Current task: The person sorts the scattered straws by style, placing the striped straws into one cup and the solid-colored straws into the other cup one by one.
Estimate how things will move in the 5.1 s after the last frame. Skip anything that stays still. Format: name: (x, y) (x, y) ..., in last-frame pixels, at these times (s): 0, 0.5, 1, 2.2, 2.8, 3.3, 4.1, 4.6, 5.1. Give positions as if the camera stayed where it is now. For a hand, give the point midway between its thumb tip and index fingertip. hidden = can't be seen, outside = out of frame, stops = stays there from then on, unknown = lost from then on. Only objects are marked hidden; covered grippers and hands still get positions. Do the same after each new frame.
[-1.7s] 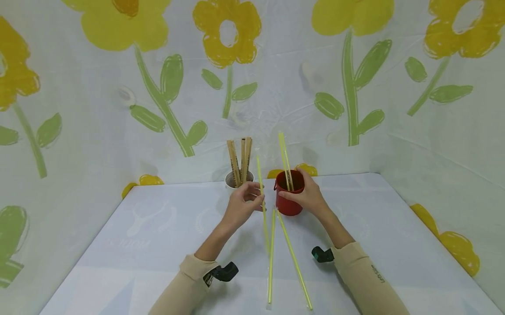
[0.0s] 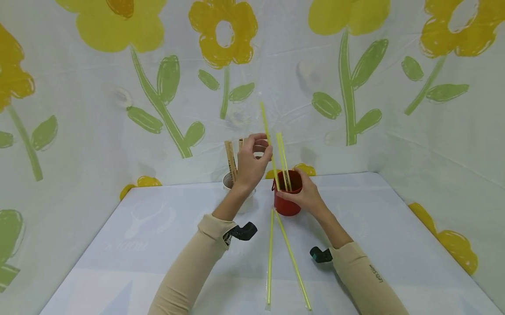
yellow plastic straw: (270, 147) (275, 151) (282, 161) (281, 170) (277, 170) (277, 170) stops
left hand: (268, 141) (273, 143) (279, 157) (278, 163) (274, 164) (273, 163) (276, 166) (272, 176) (273, 187)

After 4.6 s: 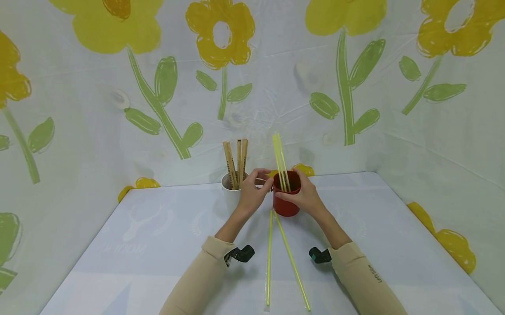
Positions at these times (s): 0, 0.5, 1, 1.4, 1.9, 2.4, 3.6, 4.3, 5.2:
left hand: (270, 176) (271, 187) (273, 202) (274, 210) (274, 216) (274, 223) (272, 234) (268, 235) (266, 233)

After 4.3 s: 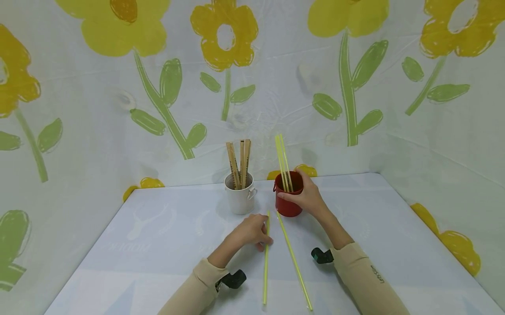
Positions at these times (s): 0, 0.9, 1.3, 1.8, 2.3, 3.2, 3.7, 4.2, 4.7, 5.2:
yellow plastic straw: (267, 256) (264, 255) (263, 255) (264, 254) (264, 252) (264, 245) (264, 240) (266, 232) (267, 224) (269, 208)
left hand: (270, 235) (268, 233) (268, 232) (269, 231) (268, 228) (267, 221) (266, 215) (267, 207) (267, 199) (266, 182)

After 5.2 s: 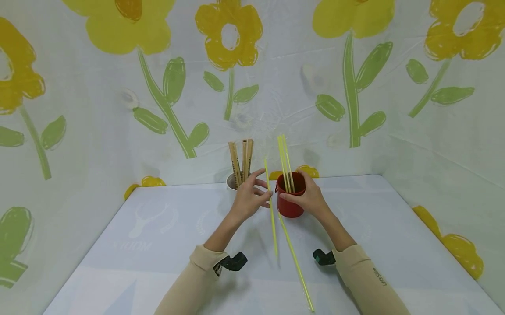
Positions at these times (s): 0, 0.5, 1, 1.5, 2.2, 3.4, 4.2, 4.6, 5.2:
yellow plastic straw: (271, 208) (267, 181) (266, 153) (268, 149) (278, 166) stops
left hand: (269, 182) (262, 160) (258, 136) (262, 134) (273, 152) (277, 161) (276, 173) (276, 181) (273, 200)

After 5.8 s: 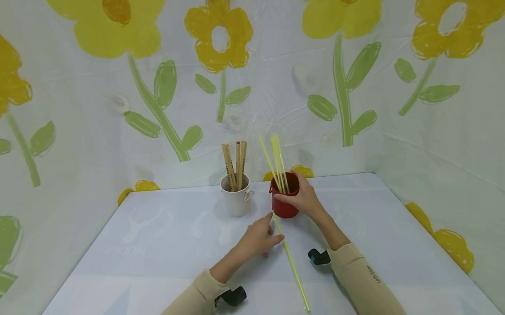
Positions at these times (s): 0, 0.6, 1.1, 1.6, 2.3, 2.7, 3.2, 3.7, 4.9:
yellow plastic straw: (290, 260) (290, 260) (286, 262) (280, 264) (268, 266) (266, 264) (265, 264) (262, 259) (251, 243)
left hand: (277, 226) (282, 247) (281, 247) (280, 243) (275, 245) (275, 246) (273, 245) (271, 242) (261, 221)

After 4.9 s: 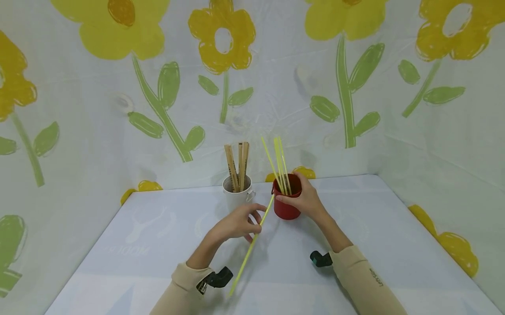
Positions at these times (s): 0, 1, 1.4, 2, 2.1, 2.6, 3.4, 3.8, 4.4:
yellow plastic straw: (252, 244) (261, 220) (263, 203) (268, 162) (267, 158) (268, 146) (278, 161) (279, 167) (281, 171)
left hand: (263, 222) (262, 201) (261, 187) (263, 150) (263, 146) (266, 134) (276, 153) (277, 157) (279, 163)

